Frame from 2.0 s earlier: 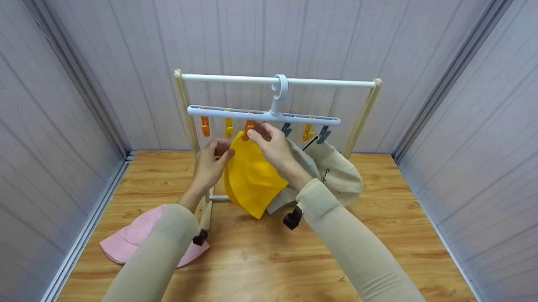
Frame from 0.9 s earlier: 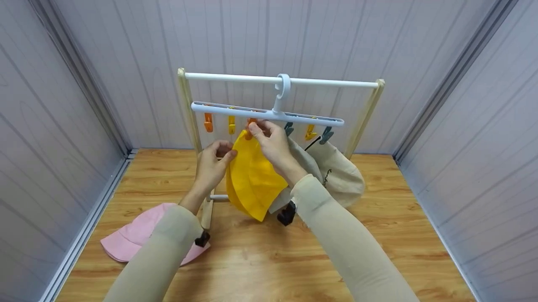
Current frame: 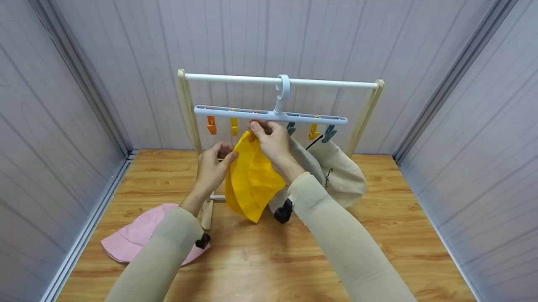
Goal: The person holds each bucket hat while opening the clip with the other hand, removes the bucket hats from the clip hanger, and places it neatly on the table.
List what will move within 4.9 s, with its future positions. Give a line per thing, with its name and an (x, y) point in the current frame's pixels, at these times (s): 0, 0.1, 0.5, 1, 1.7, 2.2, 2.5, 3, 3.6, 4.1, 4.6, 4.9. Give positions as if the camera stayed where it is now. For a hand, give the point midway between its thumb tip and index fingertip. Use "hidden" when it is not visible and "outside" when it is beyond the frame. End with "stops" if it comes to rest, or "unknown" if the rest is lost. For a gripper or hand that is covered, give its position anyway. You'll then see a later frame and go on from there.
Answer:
left hand: (233, 150) (233, 150) (234, 151) (233, 155) (230, 158) (227, 159) (227, 160) (228, 161) (228, 161) stops
right hand: (250, 122) (250, 122) (251, 122) (251, 122) (252, 121) (252, 121) (252, 122) (255, 122) (255, 122) (261, 126) (274, 136) (283, 144)

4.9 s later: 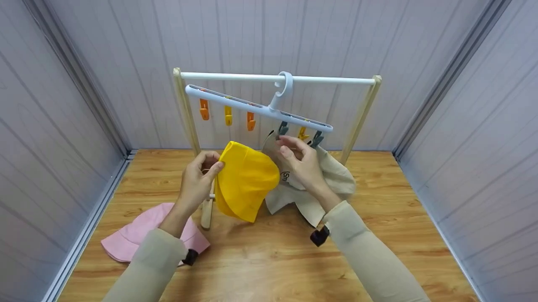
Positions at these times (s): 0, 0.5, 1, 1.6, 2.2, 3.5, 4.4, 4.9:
yellow bucket hat: (245, 180) (248, 182) (251, 183) (251, 185) (250, 185) (240, 198) (233, 210) (231, 216)
left hand: (219, 160) (220, 162) (221, 165) (221, 166) (218, 167) (196, 185) (184, 207) (183, 218)
right hand: (278, 142) (288, 160) (289, 175) (284, 187) (280, 190) (277, 196) (267, 197) (262, 198)

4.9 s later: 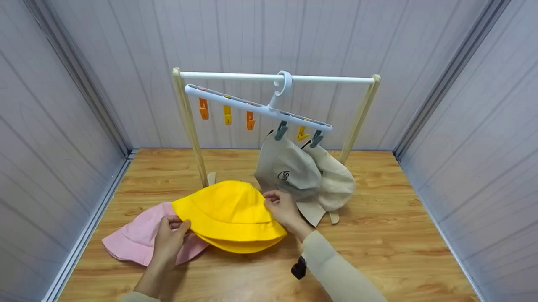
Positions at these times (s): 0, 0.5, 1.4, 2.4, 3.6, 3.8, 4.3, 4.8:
yellow bucket hat: (231, 215) (229, 215) (227, 217) (228, 220) (244, 219) stops
left hand: (183, 217) (185, 224) (186, 230) (187, 233) (175, 213) (178, 206) (195, 188) (215, 171)
right hand: (261, 197) (259, 194) (255, 195) (251, 204) (263, 185) (268, 178) (281, 163) (293, 154)

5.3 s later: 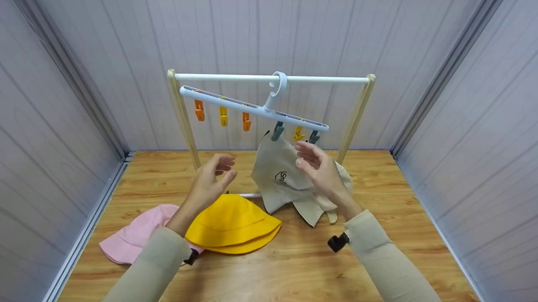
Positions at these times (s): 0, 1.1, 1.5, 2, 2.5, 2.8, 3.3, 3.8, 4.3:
left hand: (231, 164) (251, 152) (253, 151) stops
right hand: (295, 151) (296, 149) (297, 150) (298, 151) (297, 150) (291, 145) (283, 133) (281, 126) (278, 124)

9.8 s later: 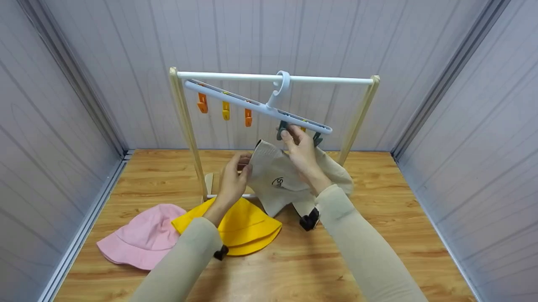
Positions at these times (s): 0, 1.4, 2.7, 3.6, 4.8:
light gray bucket hat with smile logo: (279, 177) (281, 178) (281, 178) (280, 178) (284, 188)
left hand: (249, 159) (249, 159) (248, 159) (246, 160) (239, 176)
right hand: (281, 125) (300, 141) (323, 179) (309, 193) (323, 187)

